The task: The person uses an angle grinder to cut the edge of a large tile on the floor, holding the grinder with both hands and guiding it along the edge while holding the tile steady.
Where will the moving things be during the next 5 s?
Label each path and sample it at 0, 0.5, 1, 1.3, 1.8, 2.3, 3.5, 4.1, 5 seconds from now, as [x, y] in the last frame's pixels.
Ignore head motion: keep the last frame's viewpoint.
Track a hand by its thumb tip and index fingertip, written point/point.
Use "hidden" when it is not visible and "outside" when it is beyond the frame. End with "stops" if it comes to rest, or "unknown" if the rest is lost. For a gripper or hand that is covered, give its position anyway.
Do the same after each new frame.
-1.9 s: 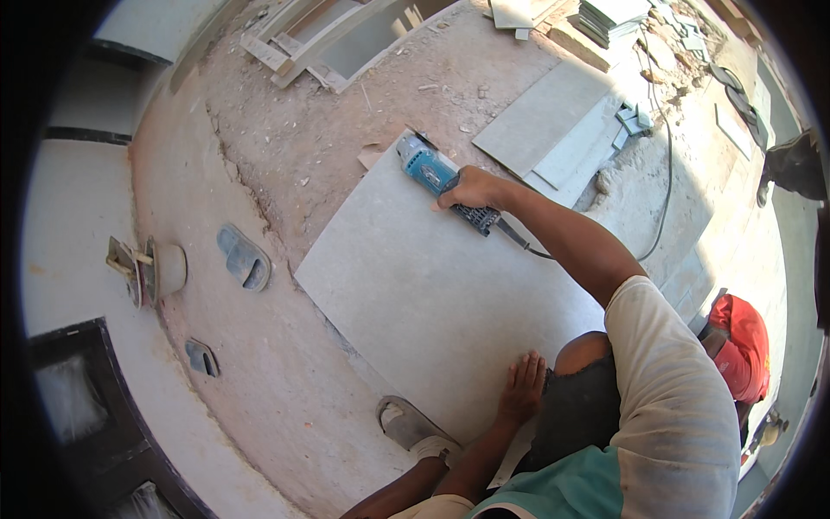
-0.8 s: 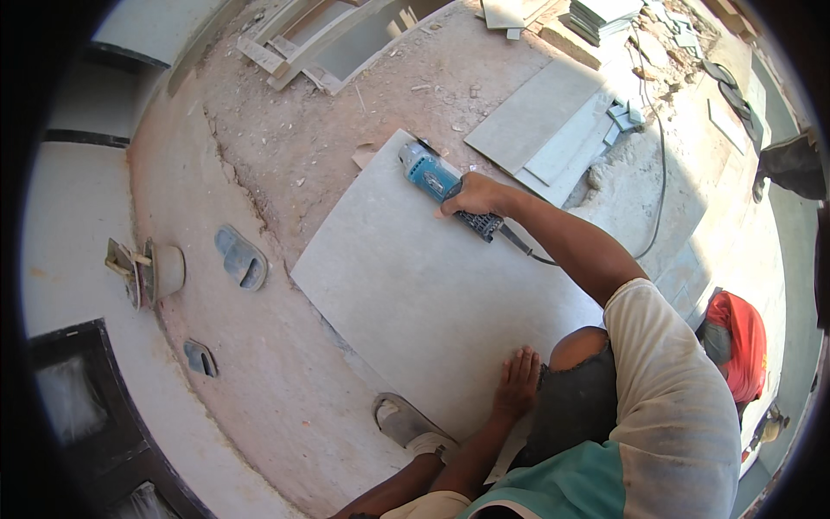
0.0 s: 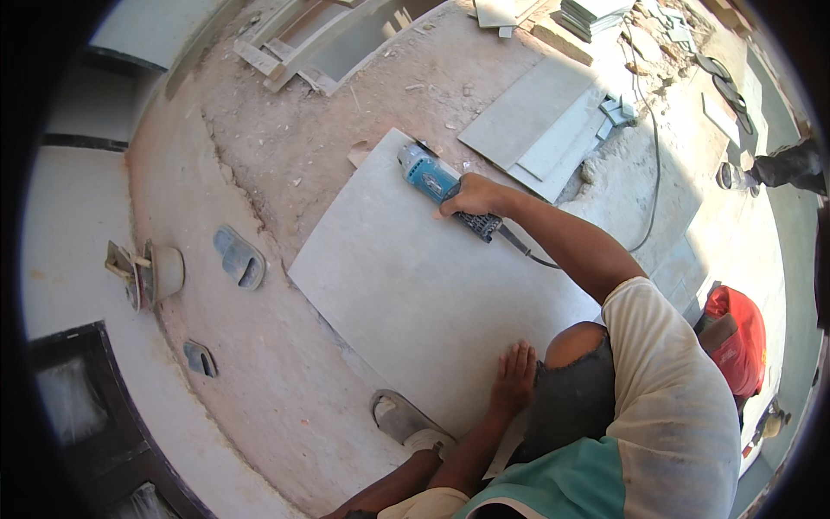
blue angle grinder: [446, 189] [454, 196] [461, 202] [460, 202] [468, 209] [469, 209] [481, 221] [479, 218] [487, 225]
right hand: [440, 216]/[463, 202] [449, 225]/[470, 201] [457, 229]/[477, 212] [456, 229]/[476, 213] [464, 236]/[485, 219] [464, 237]/[485, 221] [477, 251]/[497, 226] [476, 246]/[495, 231] [483, 255]/[501, 236]

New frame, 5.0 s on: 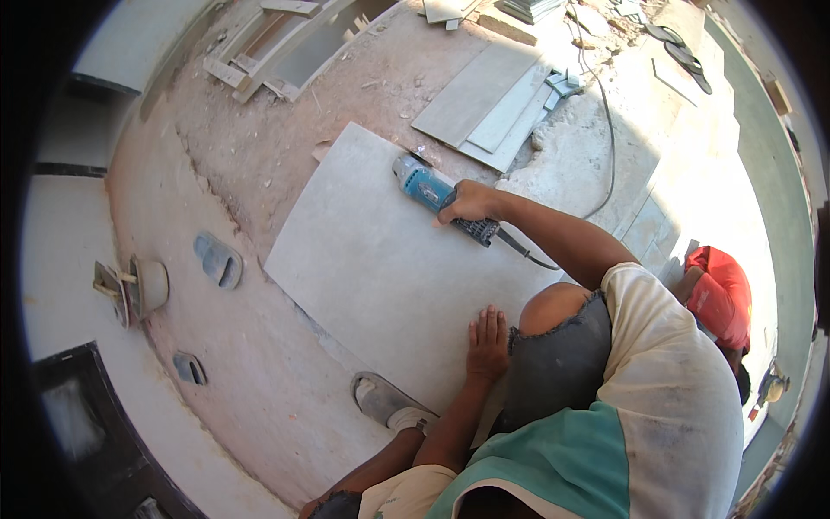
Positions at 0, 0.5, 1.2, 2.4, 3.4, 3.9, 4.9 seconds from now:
blue angle grinder: [442, 199] [448, 202] [454, 207] [469, 216] [488, 229] [523, 222] [515, 235]
left hand: [502, 338]/[498, 314] [501, 338]/[497, 313] [499, 338]/[496, 313] [498, 339]/[495, 313] [500, 335]/[495, 312] [512, 337]/[496, 311] [472, 226]/[495, 219]
right hand: [440, 225]/[458, 209] [444, 229]/[465, 218] [451, 234]/[471, 223] [468, 244]/[484, 234] [488, 259]/[505, 249] [520, 248]/[529, 241] [516, 263]/[513, 260]

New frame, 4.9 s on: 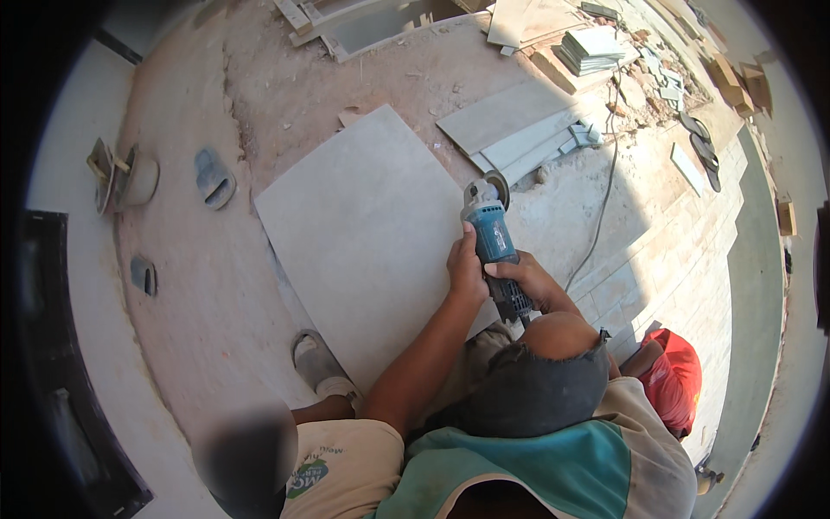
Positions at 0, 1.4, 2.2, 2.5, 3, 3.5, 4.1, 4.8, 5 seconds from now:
blue angle grinder: [495, 247] [493, 195] [529, 197] [538, 203] [527, 205] [527, 206] [548, 220] stops
left hand: [460, 227]/[482, 229] [487, 265]/[479, 250] [398, 241]/[387, 233] [377, 215]/[370, 208] [337, 153]/[331, 139] [264, 203]/[260, 191] [256, 193]/[251, 186] [274, 178]/[267, 176] [279, 173]/[273, 174]
right hand: [490, 267]/[487, 267] [491, 209]/[491, 210] [516, 222]/[540, 225] [529, 232]/[551, 229] [518, 235]/[545, 231] [517, 236]/[551, 229] [515, 282]/[548, 269] [495, 325]/[495, 333] [497, 322]/[496, 333]

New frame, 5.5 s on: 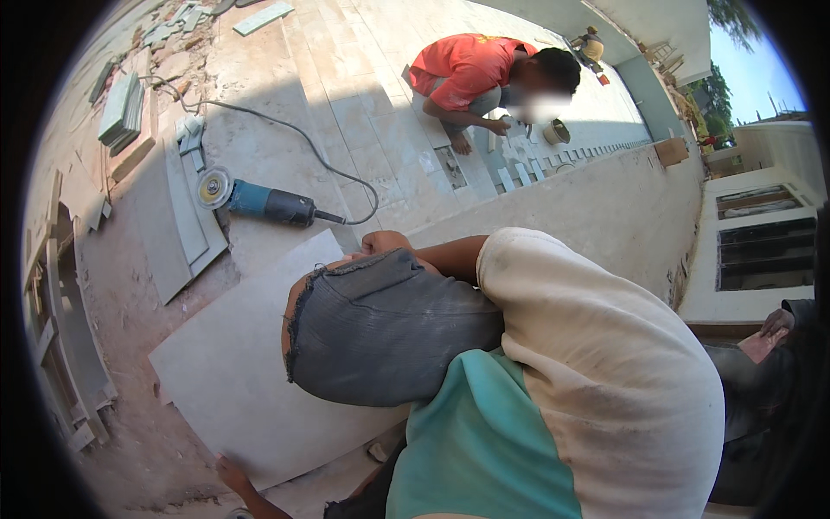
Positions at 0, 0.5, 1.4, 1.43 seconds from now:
large light gray tile: [278, 363] [271, 381] [267, 373] [266, 373]
left hand: [218, 453]/[221, 455] [215, 450]/[221, 455] [207, 476]/[220, 477] [206, 478]/[219, 479]
right hand: [364, 258]/[370, 256] [351, 271]/[372, 259] [328, 272]/[342, 278] [328, 273]/[341, 280]

